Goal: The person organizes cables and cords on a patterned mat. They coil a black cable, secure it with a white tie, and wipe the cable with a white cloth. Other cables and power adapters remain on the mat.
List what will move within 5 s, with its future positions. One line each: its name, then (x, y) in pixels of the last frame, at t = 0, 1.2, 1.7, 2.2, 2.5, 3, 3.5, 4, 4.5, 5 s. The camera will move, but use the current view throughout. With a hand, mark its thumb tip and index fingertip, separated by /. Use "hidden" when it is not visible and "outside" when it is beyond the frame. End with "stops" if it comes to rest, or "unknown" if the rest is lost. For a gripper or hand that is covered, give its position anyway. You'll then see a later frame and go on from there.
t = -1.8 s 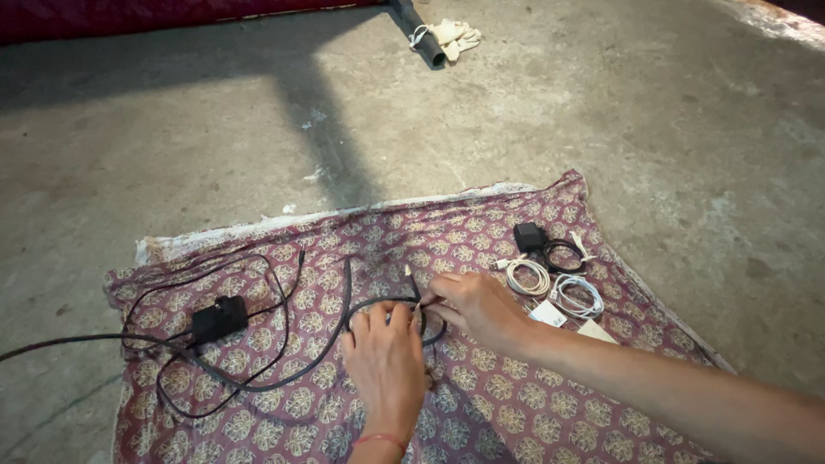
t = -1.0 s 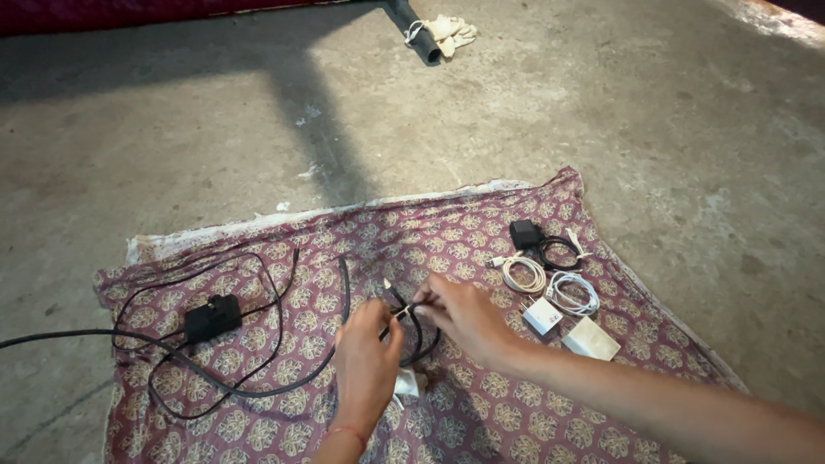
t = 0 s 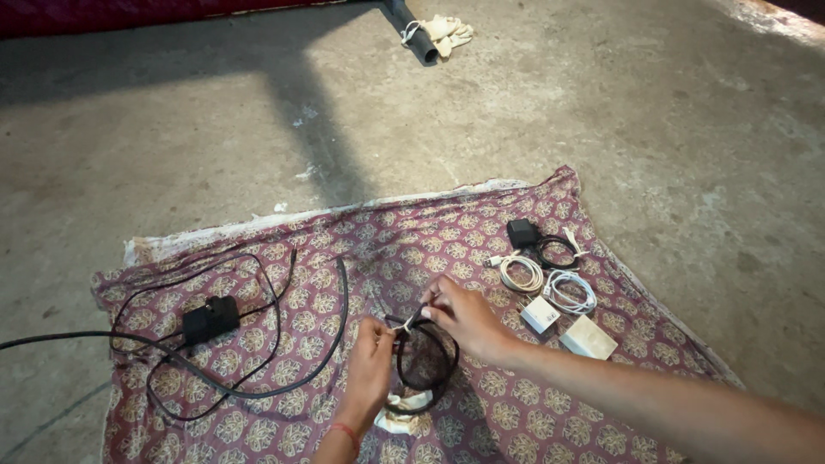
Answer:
coiled black cable: (424, 354) (439, 366) (424, 311) (454, 396) (446, 399) (464, 397) (489, 380) (452, 404) (421, 387) (423, 387)
white string tie: (407, 325) (433, 331) (434, 318) (441, 350) (449, 348) (448, 354) (444, 347) (415, 352) (417, 355) (426, 356)
left hand: (386, 330)/(385, 337) (424, 349)/(417, 334) (410, 315)/(416, 324) (433, 356)/(442, 365) (445, 353)/(450, 364) (442, 360)/(441, 371) (439, 353)/(430, 351) (438, 356)/(415, 350) (410, 352)/(414, 361) (415, 355)/(419, 356)
right hand: (423, 311)/(426, 304) (455, 316)/(459, 319) (472, 327)/(475, 317) (444, 350)/(445, 343) (447, 342)/(450, 335) (447, 351)/(451, 341) (446, 348)/(452, 354) (447, 357)/(441, 351) (425, 356)/(428, 348) (438, 351)/(436, 349)

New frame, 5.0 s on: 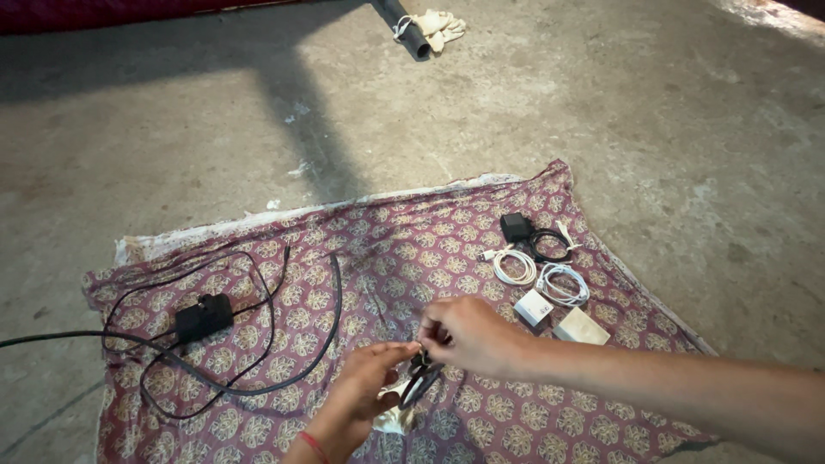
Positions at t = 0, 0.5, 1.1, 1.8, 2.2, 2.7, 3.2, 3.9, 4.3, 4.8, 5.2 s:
coiled black cable: (419, 382) (426, 384) (432, 386) (439, 385) (444, 389) (448, 361) (432, 376) (442, 384) (441, 369) (461, 355) (467, 353)
white string tie: (421, 351) (425, 352) (430, 352) (437, 362) (443, 367) (438, 357) (418, 376) (415, 350) (410, 325) (440, 303) (446, 304)
left hand: (411, 349)/(415, 351) (417, 350)/(415, 362) (423, 350)/(418, 364) (430, 372)/(419, 374) (439, 378)/(428, 382) (423, 367)/(421, 372) (379, 379)/(394, 381) (379, 336)/(411, 350) (390, 345)/(416, 353) (410, 349)/(441, 349) (422, 354)/(442, 349)
right hand: (433, 345)/(432, 344) (433, 348)/(433, 349) (439, 344)/(437, 343) (453, 345)/(469, 338) (457, 352)/(473, 339) (470, 323)/(461, 317) (444, 405)/(434, 359) (456, 366)/(441, 312) (457, 345)/(462, 338) (479, 326)/(481, 333) (485, 325)/(493, 324)

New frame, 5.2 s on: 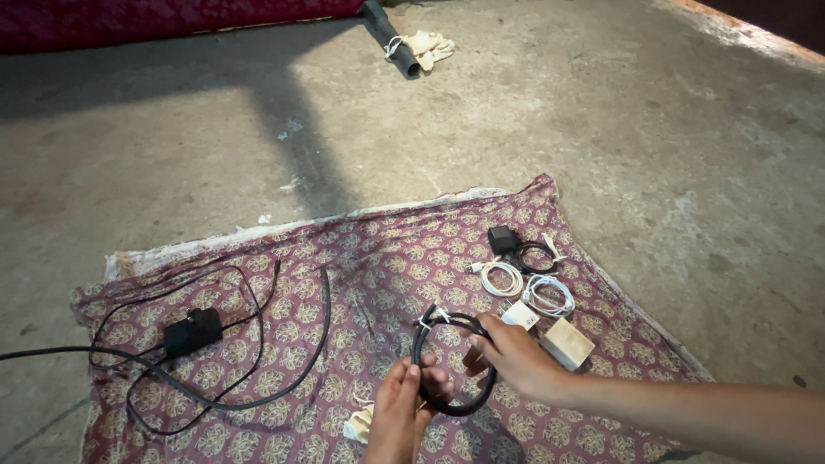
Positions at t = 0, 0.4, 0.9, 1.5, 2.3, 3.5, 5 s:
coiled black cable: (454, 365) (443, 373) (450, 365) (454, 367) (473, 363) (501, 267) (502, 229)
white string tie: (433, 317) (417, 329) (424, 324) (437, 321) (464, 319) (493, 238) (485, 203)
left hand: (410, 367)/(430, 362) (401, 369)/(411, 367) (425, 388)/(424, 382) (425, 387)/(422, 377) (424, 360)/(436, 359) (481, 278)/(459, 279) (482, 240)/(460, 235)
right hand: (471, 337)/(479, 336) (463, 350)/(469, 359) (476, 338)/(468, 349) (476, 375)/(477, 358) (502, 349)/(499, 359) (515, 280)/(530, 254) (527, 223)/(532, 212)

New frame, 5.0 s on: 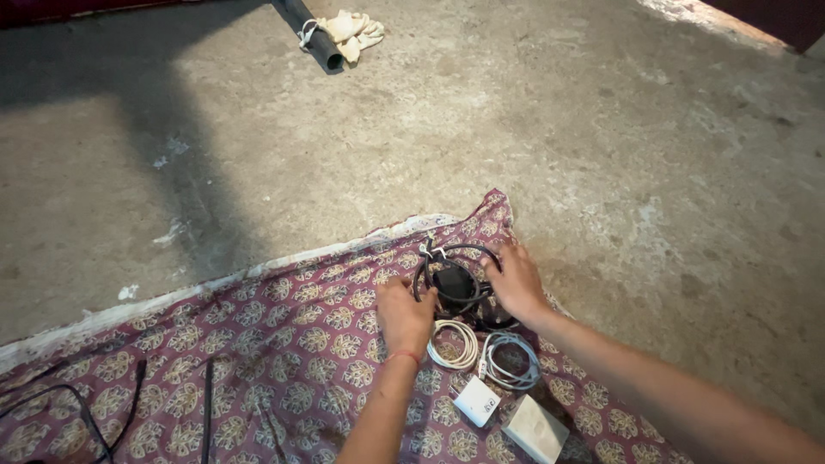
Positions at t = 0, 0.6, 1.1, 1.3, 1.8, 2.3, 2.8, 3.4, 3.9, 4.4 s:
coiled black cable: (456, 278) (460, 280) (455, 283) (453, 284) (459, 284) (464, 321) stops
long thick black cable: (208, 419) (208, 419) (208, 419) (208, 419) (208, 419) (208, 419) (208, 419) outside outside outside
white string tie: hidden hidden hidden hidden (432, 329) (346, 378) outside outside outside outside
left hand: (434, 288)/(407, 282) (431, 307)/(418, 297) (443, 319)/(438, 313) (441, 318)/(433, 312) (423, 315)/(426, 308) (360, 340)/(352, 341) outside outside outside outside
right hand: (486, 260)/(491, 245) (478, 294)/(477, 278) (460, 315)/(450, 304) (457, 318)/(450, 305) (445, 320)/(435, 299) (358, 374)/(348, 351) outside outside (317, 445)/(312, 425) (337, 411)/(303, 390)

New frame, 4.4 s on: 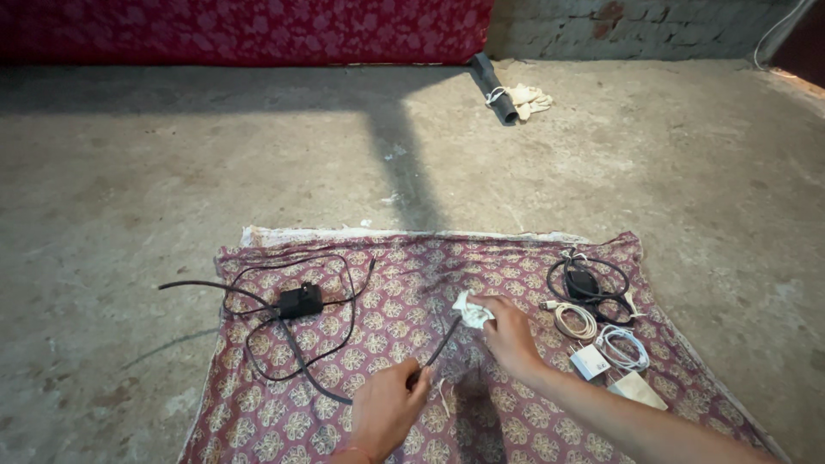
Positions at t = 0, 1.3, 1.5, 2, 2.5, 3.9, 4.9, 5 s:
long thick black cable: (313, 382) (334, 377) (330, 387) (330, 386) (329, 380) (332, 377) stops
white wiping cloth: (473, 311) (486, 342) (461, 351) (459, 348) (469, 336) (457, 334) (468, 330) (473, 326)
left hand: (429, 370)/(414, 386) (435, 367)/(425, 374) (449, 365)/(437, 372) (445, 359)/(437, 370) (451, 354)/(440, 367) (451, 339)/(444, 348) stops
right hand: (486, 321)/(468, 301) (487, 347)/(481, 333) (466, 357)/(456, 347) (466, 353)/(459, 342) (473, 341)/(470, 332) (464, 345)/(461, 330) (469, 339)/(469, 325) (475, 336)/(472, 320)

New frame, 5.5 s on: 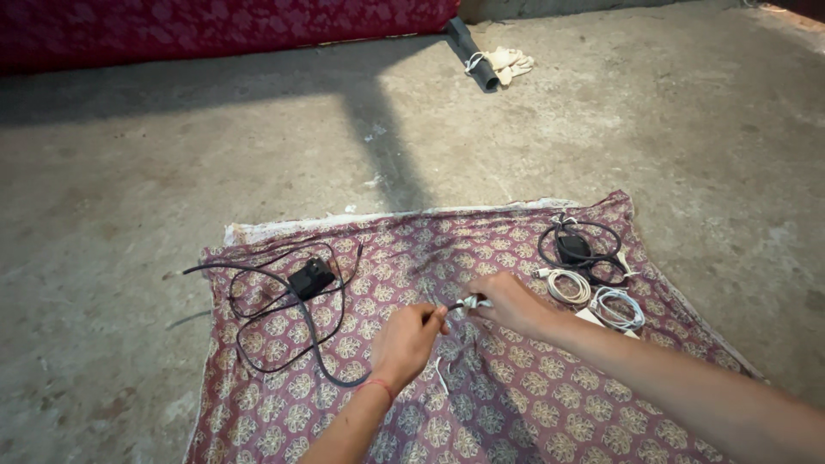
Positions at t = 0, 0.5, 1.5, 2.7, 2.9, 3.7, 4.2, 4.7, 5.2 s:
white wiping cloth: (473, 302) (468, 299) (461, 316) (469, 311) (469, 310) (464, 312) (464, 310) (445, 319) (465, 307)
left hand: (441, 309)/(441, 333) (433, 323)/(433, 335) (439, 330)/(436, 343) (438, 333)/(427, 348) (438, 332)/(431, 350) (440, 332)/(434, 349) (441, 329)/(437, 347) (442, 329)/(438, 341) (433, 327)/(428, 347)
right hand: (467, 314)/(467, 304) (475, 305)/(465, 293) (463, 325)/(457, 313) (471, 322)/(468, 311) (471, 321)/(469, 311) (467, 317)/(466, 314) (466, 319)/(458, 307) (454, 328)/(447, 321) (466, 316)/(459, 307)

